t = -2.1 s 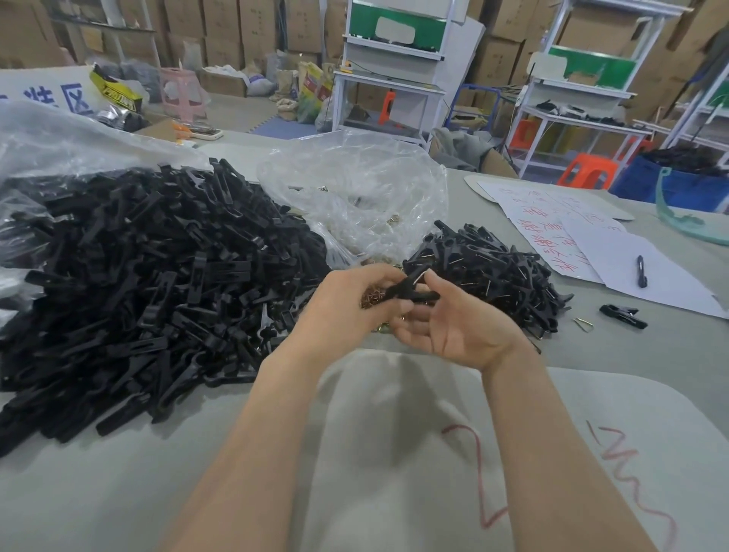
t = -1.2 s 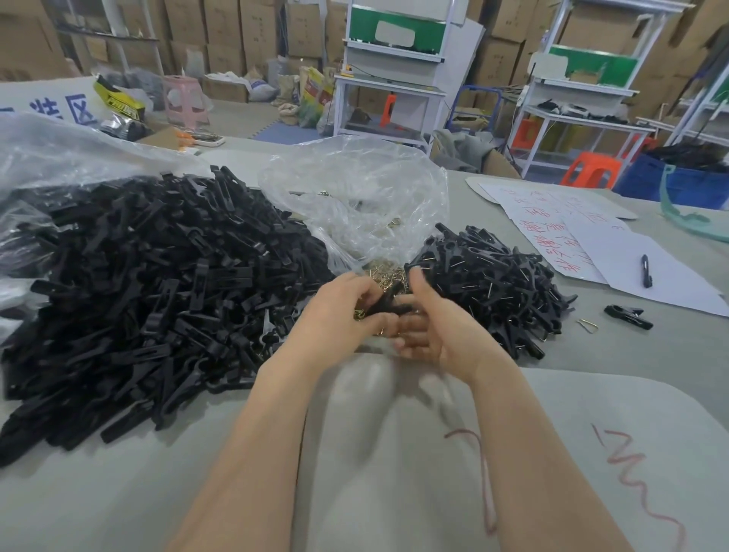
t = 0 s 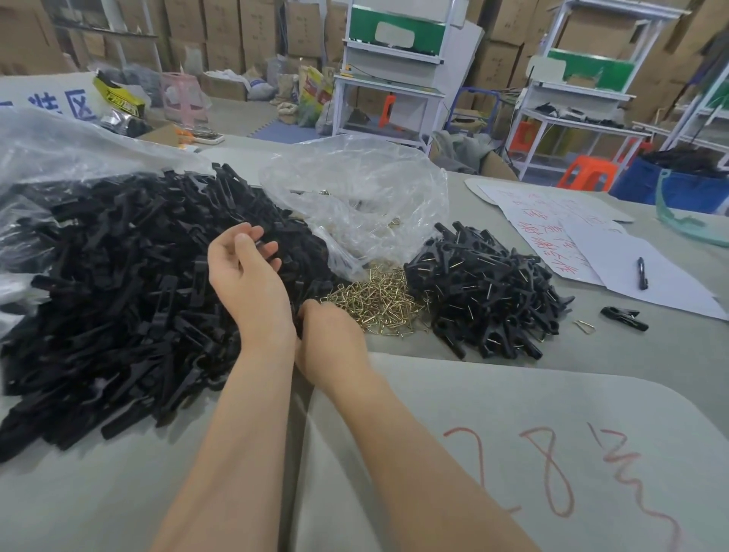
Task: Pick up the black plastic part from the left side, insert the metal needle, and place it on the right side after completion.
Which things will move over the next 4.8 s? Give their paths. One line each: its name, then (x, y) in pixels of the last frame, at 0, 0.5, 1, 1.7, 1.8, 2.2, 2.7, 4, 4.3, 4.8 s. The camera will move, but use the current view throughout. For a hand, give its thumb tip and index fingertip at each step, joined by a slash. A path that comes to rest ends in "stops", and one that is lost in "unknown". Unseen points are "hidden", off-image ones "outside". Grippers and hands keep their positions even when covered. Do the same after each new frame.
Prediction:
black plastic clip: hidden (373, 282) (370, 291) (372, 289) (371, 289) (374, 290) (372, 291) (322, 256) (330, 261) (373, 298)
metal spring pin: hidden hidden hidden hidden hidden hidden hidden hidden (392, 313) (403, 289)
left hand: (238, 242)/(249, 226) (371, 289)/(382, 290) (368, 302)/(374, 297) (368, 299)/(374, 294) (368, 300)/(371, 296) (368, 300)/(371, 294) (367, 302)/(371, 294) (329, 264)/(325, 268) (336, 267)/(327, 271) (368, 312)/(373, 296)
right hand: (290, 323)/(305, 315) (365, 297)/(359, 310) (386, 296)/(386, 291) (388, 300)/(383, 282) (387, 298)/(386, 287) (385, 297)/(386, 294) (379, 301)/(380, 292) (362, 321)/(372, 308) (383, 306)/(381, 307) (417, 286)/(417, 271)

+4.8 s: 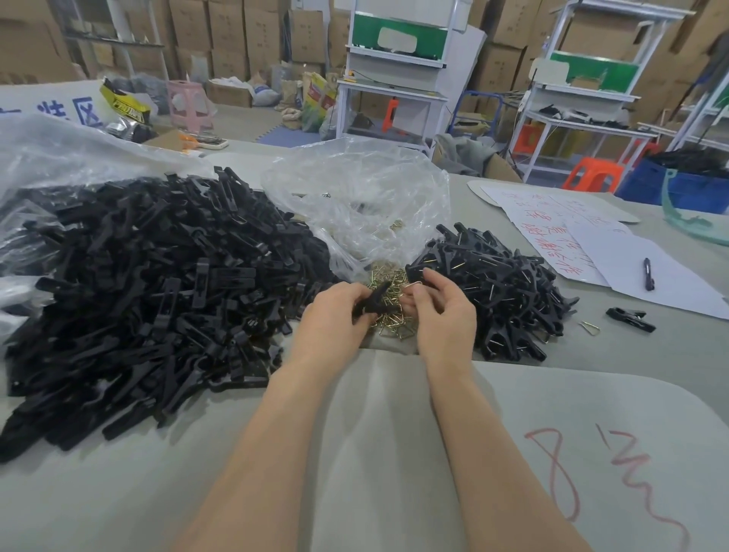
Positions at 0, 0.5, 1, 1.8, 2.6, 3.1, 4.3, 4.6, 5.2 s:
black plastic clip: (375, 299) (381, 303) (385, 304) (405, 311) (456, 225) hidden hidden hidden hidden
black plastic clip: hidden hidden hidden hidden hidden (258, 251) (369, 312) (356, 287) (374, 290)
left hand: (370, 314)/(375, 297) (376, 312)/(381, 291) (386, 316)/(389, 298) (408, 321)/(406, 302) (374, 273)/(357, 238) (238, 254)/(247, 241) (357, 288)/(359, 289) (359, 286)/(349, 286) (369, 293)/(375, 298)
right hand: (420, 287)/(419, 272) (400, 290)/(400, 292) (401, 295)/(400, 296) (407, 299)/(376, 319) (451, 221)/(476, 209) (301, 300)/(293, 283) (373, 307)/(379, 292) (396, 297)/(398, 280) (389, 299)/(381, 287)

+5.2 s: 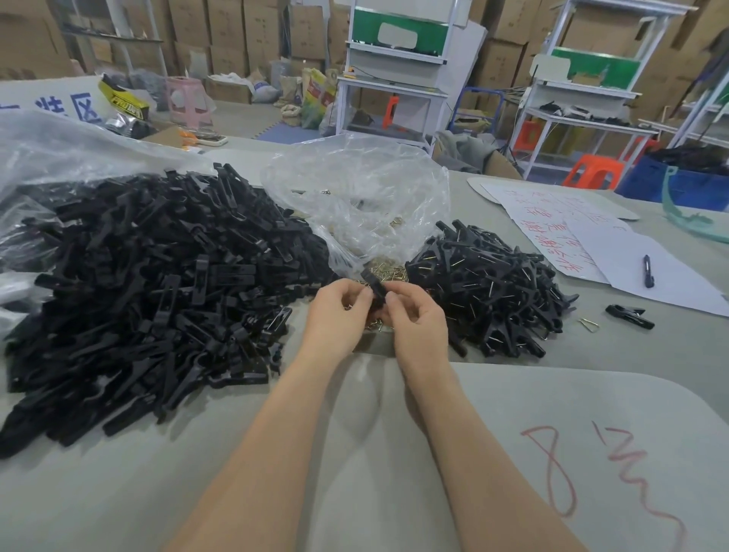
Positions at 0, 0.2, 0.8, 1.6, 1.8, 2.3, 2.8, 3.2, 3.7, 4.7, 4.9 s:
black plastic clip: (374, 287) (372, 287) (375, 285) (374, 283) (378, 289) (355, 266) (328, 251) (333, 255) (362, 276) stops
metal spring pin: hidden hidden hidden hidden hidden hidden hidden hidden (408, 282) (391, 274) (386, 278)
left hand: (368, 289)/(374, 295) (366, 298)/(367, 290) (367, 297)/(366, 278) (371, 292)/(372, 279) (371, 288)/(370, 276) (347, 269)/(344, 262) (323, 260)/(328, 256) (335, 269)/(339, 264) (365, 282)/(356, 273) (363, 288)/(356, 280) (363, 287)/(355, 279)
right hand: (389, 296)/(381, 284) (376, 298)/(376, 284) (375, 297)/(377, 294) (385, 293)/(377, 281) (391, 291)/(376, 293) (407, 287)/(397, 294) (363, 316)/(369, 316) (384, 310)/(377, 292) (416, 287)/(408, 280) (399, 272)/(393, 268) (397, 274)/(389, 270)

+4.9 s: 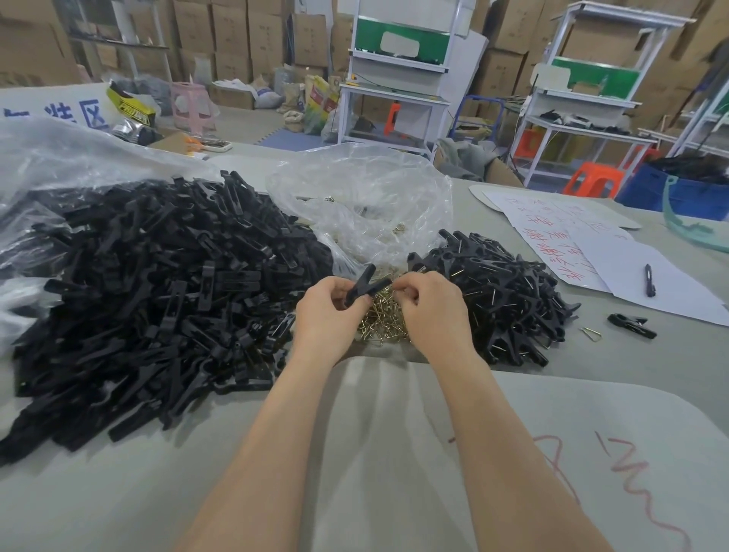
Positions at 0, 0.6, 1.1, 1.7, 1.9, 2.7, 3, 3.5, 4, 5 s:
black plastic clip: (364, 287) (384, 293) (392, 298) (413, 308) (410, 314) (402, 318) (404, 319) (393, 307) hidden hidden
metal spring pin: (390, 286) (398, 286) (404, 290) (424, 299) (420, 306) hidden hidden hidden hidden hidden
left hand: (367, 294)/(359, 286) (379, 305)/(384, 291) (391, 310)/(397, 297) (407, 322)/(406, 306) (408, 325)/(413, 304) (407, 330)/(410, 311) (407, 330)/(410, 312) (400, 316)/(386, 310) (295, 242)/(289, 230) (346, 263)/(348, 252)
right hand: (401, 282)/(393, 278) (401, 278)/(404, 279) (407, 285)/(409, 288) (420, 296)/(387, 317) (415, 299)/(380, 315) (411, 310)/(384, 319) (411, 311)/(381, 320) (422, 276)/(380, 321) (410, 261)/(466, 242) (374, 273)/(369, 276)

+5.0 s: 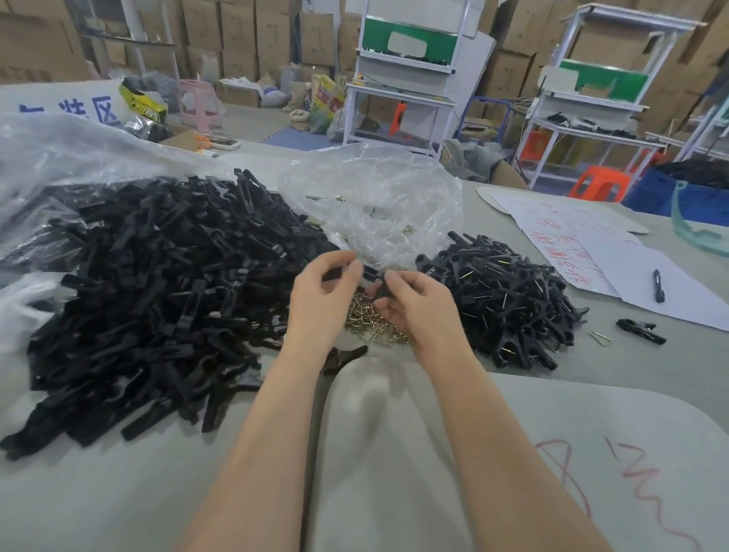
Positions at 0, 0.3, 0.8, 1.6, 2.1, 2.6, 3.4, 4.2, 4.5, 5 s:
black plastic clip: (367, 277) (381, 294) (390, 288) (379, 297) (376, 299) (378, 282) (396, 299) (389, 298) (381, 288) (406, 297)
left hand: (357, 264)/(359, 253) (376, 287)/(379, 269) (375, 291)/(370, 291) (374, 291)/(377, 290) (370, 286)/(375, 286) (366, 282)/(369, 276) (393, 300)/(395, 297) (390, 294)/(388, 299) (390, 288)/(391, 290) (398, 306)/(403, 308)
right hand: (384, 274)/(379, 277) (395, 293)/(391, 296) (403, 293)/(400, 283) (392, 293)/(395, 280) (381, 305)/(380, 289) (391, 292)/(390, 283) (394, 299)/(403, 311) (375, 306)/(381, 293) (384, 300)/(383, 292) (417, 271)/(403, 312)

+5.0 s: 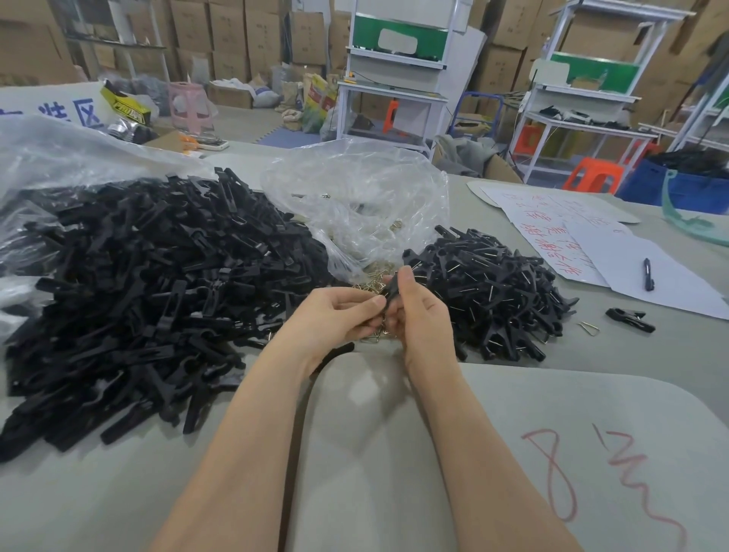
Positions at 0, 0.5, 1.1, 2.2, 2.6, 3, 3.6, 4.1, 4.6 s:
black plastic clip: (391, 290) (321, 251) (343, 260) (375, 292) (387, 294) (406, 300) (398, 311) (399, 320) (400, 319)
left hand: (382, 300)/(389, 302) (324, 256)/(330, 266) (347, 269)/(351, 278) (371, 303)/(372, 291) (389, 307)/(389, 294) (409, 315)/(401, 302) (403, 326)/(401, 311) (402, 330)/(405, 307) (405, 329)/(407, 304)
right hand: (400, 264)/(388, 306) (384, 312)/(388, 303) (396, 286)/(392, 282) (389, 278)/(389, 294) (392, 273)/(392, 296) (400, 275)/(366, 320) (394, 288)/(376, 314) (400, 300)/(377, 323) (397, 300)/(390, 327)

